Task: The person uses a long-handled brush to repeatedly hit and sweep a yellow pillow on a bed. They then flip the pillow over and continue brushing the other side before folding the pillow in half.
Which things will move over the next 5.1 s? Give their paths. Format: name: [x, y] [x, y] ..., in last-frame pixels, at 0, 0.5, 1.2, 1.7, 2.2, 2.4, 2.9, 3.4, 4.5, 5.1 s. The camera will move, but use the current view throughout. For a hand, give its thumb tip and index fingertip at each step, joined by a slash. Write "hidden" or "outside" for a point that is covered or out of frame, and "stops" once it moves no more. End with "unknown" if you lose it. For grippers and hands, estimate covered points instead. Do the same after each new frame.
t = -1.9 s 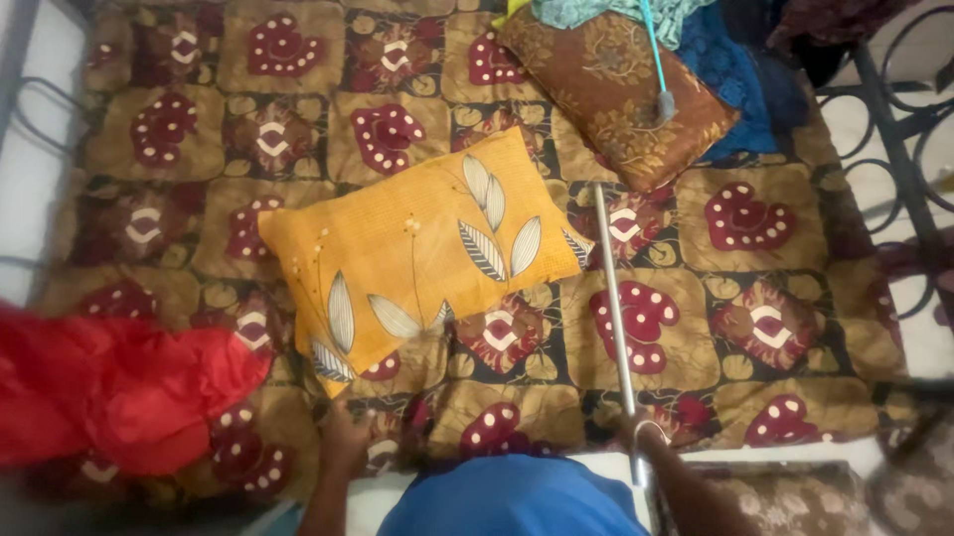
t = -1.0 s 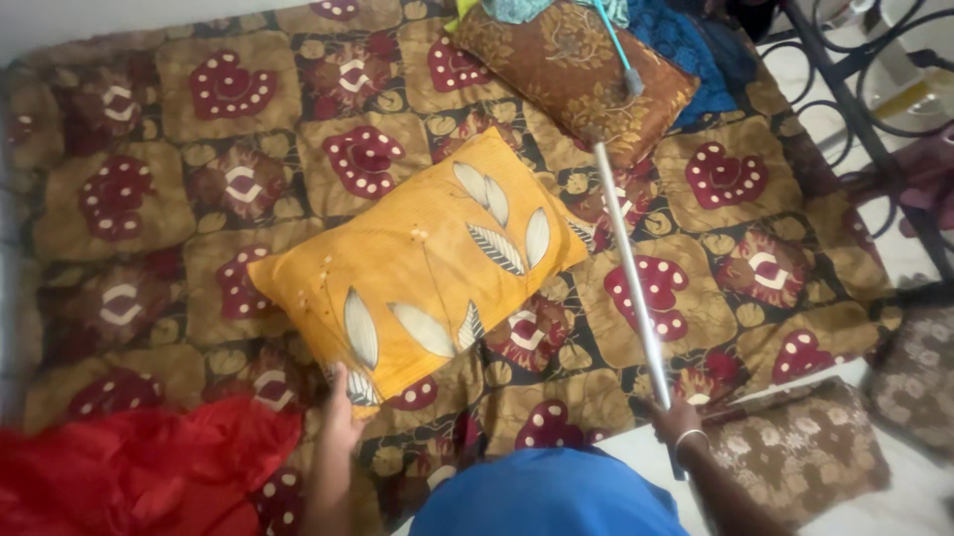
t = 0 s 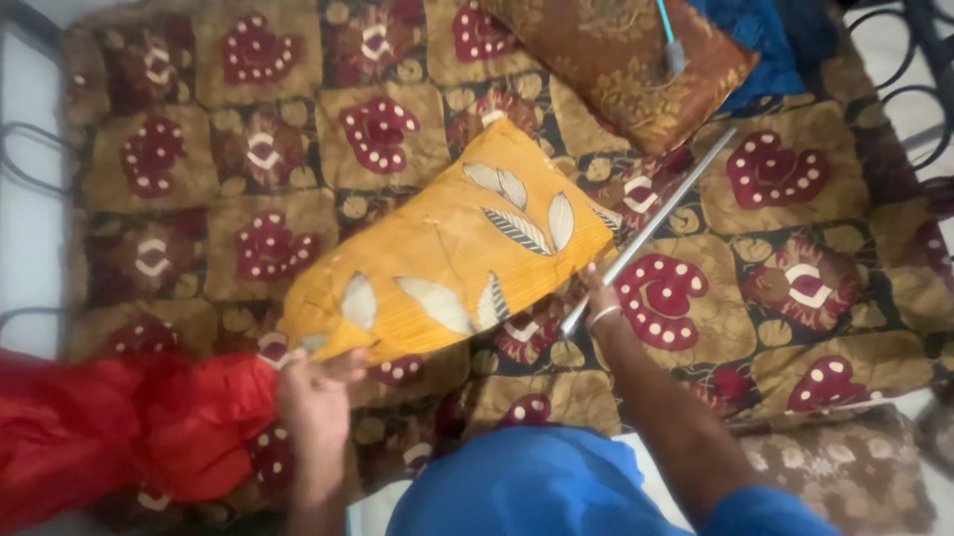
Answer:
pillow in yellow leaf-print cover: [455, 253] [433, 271] [418, 316] [411, 285] [399, 283] [397, 277] [399, 273] [390, 274] [401, 275] [406, 277]
silver metal rod: [650, 231] [679, 202] [612, 98] [616, 115] [586, 264] [604, 216] [611, 292] [587, 267] [699, 339] [685, 329]
left hand: [300, 353]/[326, 361] [304, 412]/[285, 416] [198, 386]/[237, 387] [351, 321]/[300, 282] [354, 311]/[290, 265] [351, 310]/[288, 268] [354, 307]/[290, 263] [351, 307]/[286, 270] [351, 317]/[288, 279] [348, 321]/[284, 284]
right hand: [590, 265]/[583, 273] [596, 261]/[603, 260] [596, 217]/[604, 214] [585, 191]/[598, 184] [635, 375]/[640, 382] [659, 379]/[665, 392] [643, 394]/[653, 395] [623, 397]/[631, 405] [613, 403]/[615, 417] [589, 389]/[589, 406]

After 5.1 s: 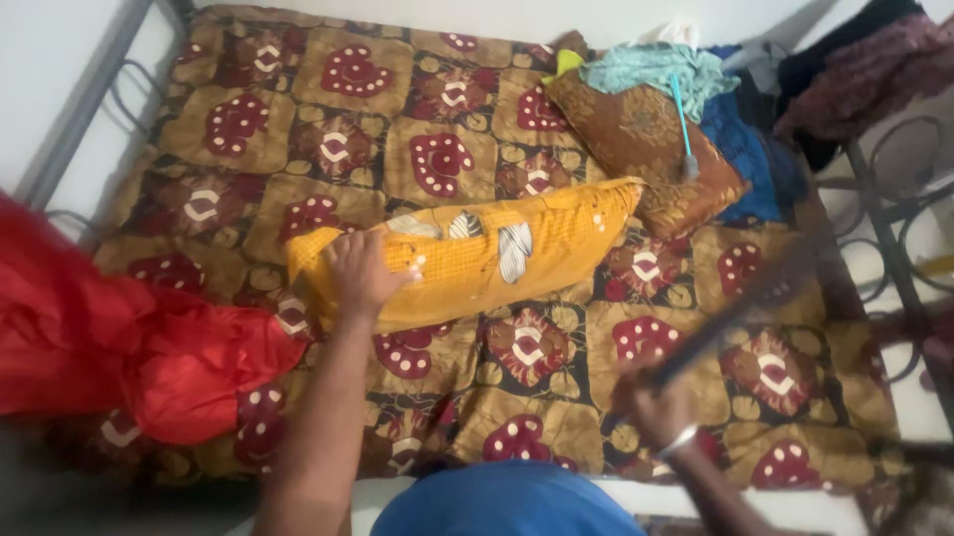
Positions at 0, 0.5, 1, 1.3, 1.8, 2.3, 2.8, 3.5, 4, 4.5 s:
silver metal rod: [723, 325] [716, 218] [447, 204] [443, 237] [647, 164] [681, 204] [693, 237] [857, 365] [881, 346] [690, 280]
left hand: [418, 274]/[373, 229] [366, 278]/[326, 231] [328, 283]/[303, 254] [332, 289]/[305, 251] [335, 296]/[307, 253] [357, 289]/[316, 262] [418, 293]/[396, 231] [448, 289]/[422, 220] [454, 286]/[428, 220] [455, 295]/[429, 230]
right hand: [629, 371]/[624, 390] [616, 363]/[624, 377] [571, 366]/[581, 360] [526, 375]/[537, 386] [554, 363]/[567, 374] [614, 358]/[623, 367] [671, 358]/[672, 374] [738, 374]/[733, 388] [808, 380]/[800, 392] [690, 410]/[693, 411]

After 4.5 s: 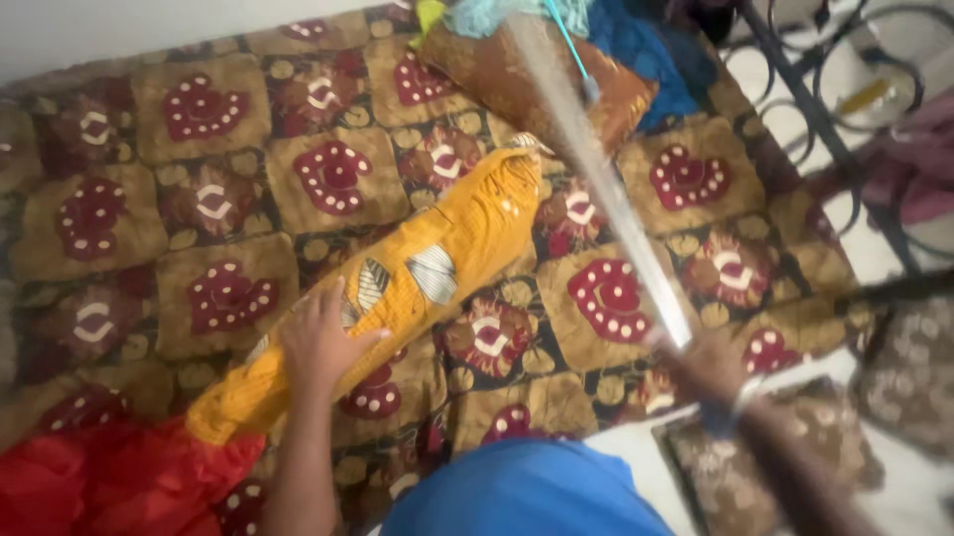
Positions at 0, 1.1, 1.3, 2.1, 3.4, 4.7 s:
pillow in yellow leaf-print cover: [388, 290] [403, 280] [409, 276] [462, 291] [514, 251] [378, 383]
silver metal rod: [619, 223] [617, 237] [904, 261] [886, 336] [666, 300] [644, 289]
left hand: [389, 334]/[333, 276] [398, 322]/[347, 261] [409, 321]/[353, 260] [562, 254]/[526, 186] [489, 248]/[473, 219] [163, 514]/[175, 495]
right hand: [657, 356]/[660, 353] [640, 349]/[642, 359] [827, 287]/[815, 300] [775, 347]/[760, 367] [676, 374]/[683, 385] [617, 336]/[625, 362]

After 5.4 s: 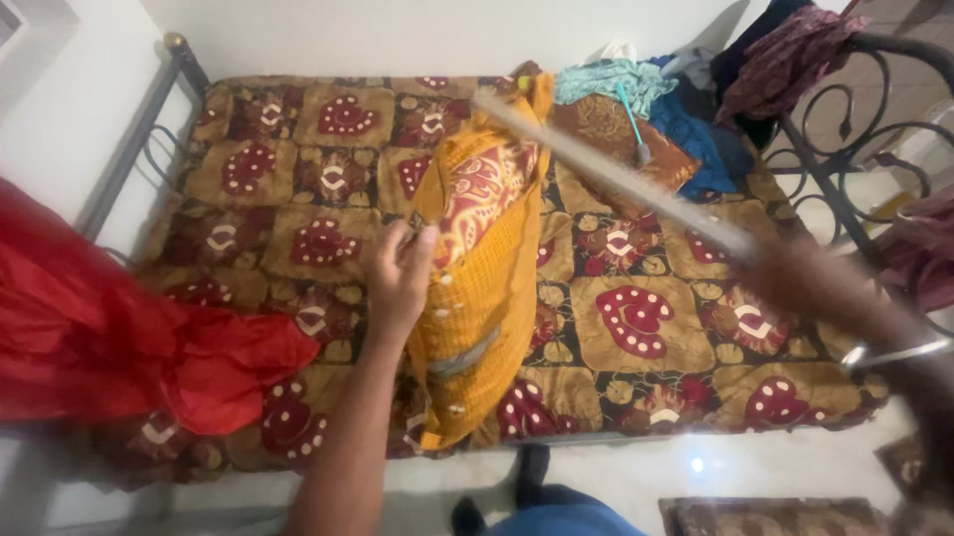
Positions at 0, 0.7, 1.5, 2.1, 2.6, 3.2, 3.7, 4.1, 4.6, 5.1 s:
pillow in yellow leaf-print cover: [477, 268] [490, 302] [502, 305] [521, 302] [511, 278] [500, 270] [502, 250] [496, 254] [503, 270] [522, 262]
silver metal rod: [656, 201] [659, 186] [702, 254] [764, 284] [897, 269] [913, 269] outside [881, 209] [715, 252] [778, 290]
left hand: [424, 232]/[428, 239] [472, 248]/[431, 214] [463, 254]/[414, 222] [496, 244]/[465, 234] [436, 223]/[432, 232] [406, 232]/[417, 232] [414, 235]/[422, 230] [405, 254]/[416, 242] [413, 268]/[420, 255] [457, 280]/[470, 273]
right hand: [819, 100]/[827, 107] [712, 230]/[711, 208] [709, 297]/[711, 275] [789, 308]/[779, 297] [908, 198]/[863, 212] [843, 251]/[822, 249] outside [901, 269]/[909, 257] [755, 309]/[761, 296] [753, 302]/[762, 270]

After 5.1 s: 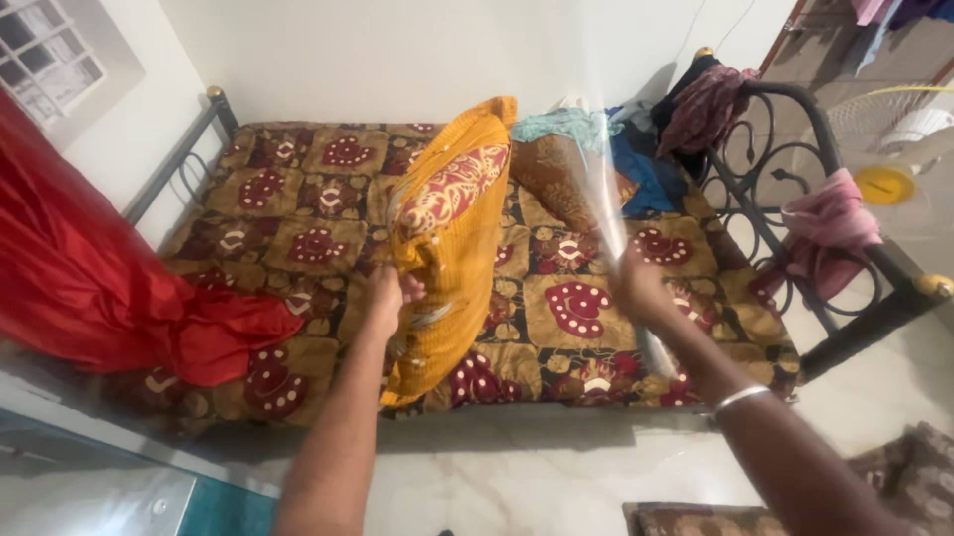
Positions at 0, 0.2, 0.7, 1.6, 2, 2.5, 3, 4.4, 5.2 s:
pillow in yellow leaf-print cover: [444, 250] [443, 249] [439, 265] [427, 255] [428, 249] [438, 228] [444, 193] [444, 195] [452, 201]
silver metal rod: [614, 246] [632, 205] [573, 266] [627, 303] [565, 190] stops
left hand: [388, 261]/[400, 259] [389, 264]/[402, 271] [386, 277]/[395, 284] [339, 288]/[337, 290] [398, 314]/[382, 295] [405, 288]/[378, 280] [334, 209]/[320, 207] [525, 164]/[496, 142] [537, 167]/[538, 143]
right hand: [612, 266]/[623, 244] [644, 241]/[643, 252] [609, 331]/[619, 329] [595, 318]/[599, 315] [517, 200]/[508, 216] [492, 138]/[480, 142] [508, 124]/[517, 116] [534, 143]/[534, 130] [551, 157]/[548, 144]

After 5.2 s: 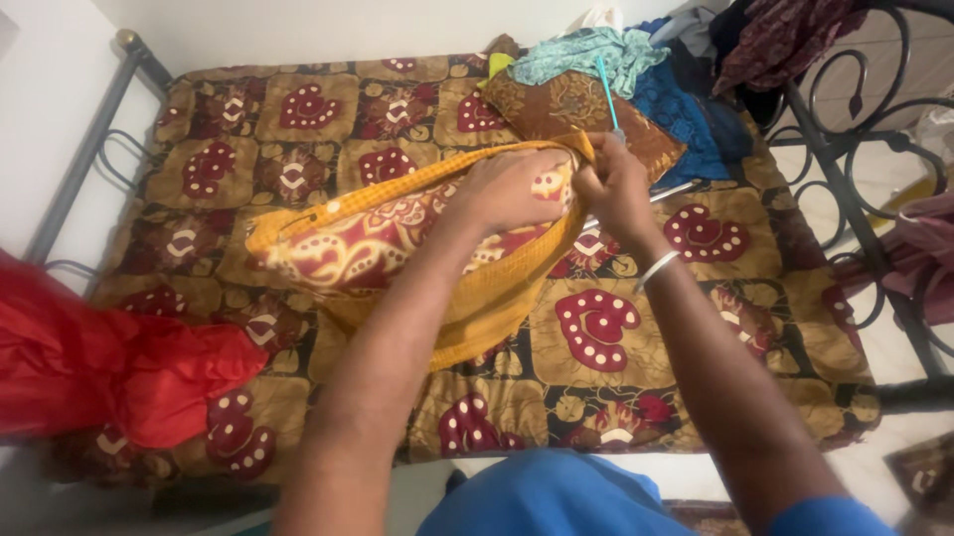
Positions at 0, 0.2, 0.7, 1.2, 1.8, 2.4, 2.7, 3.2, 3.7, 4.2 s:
pillow in yellow leaf-print cover: [432, 250] [426, 255] [429, 264] [423, 271] [422, 255] [422, 255] [422, 251] [422, 261] [444, 257] [430, 251]
left hand: [561, 209]/[564, 159] [571, 210]/[559, 190] [466, 185]/[453, 194] [289, 214]/[313, 241] [285, 262]/[282, 245] [350, 282]/[336, 289] [386, 308]/[367, 302] [378, 231]/[339, 194] [413, 219]/[368, 171] [555, 204]/[505, 143]
right hand: [583, 169]/[578, 146] [570, 172]/[581, 142] [546, 154]/[549, 167] [556, 178]/[541, 189] [365, 228]/[398, 186] [343, 241]/[350, 183] [328, 240]/[360, 200] [368, 198]/[379, 174] [557, 159]/[539, 157] [567, 182]/[558, 186]

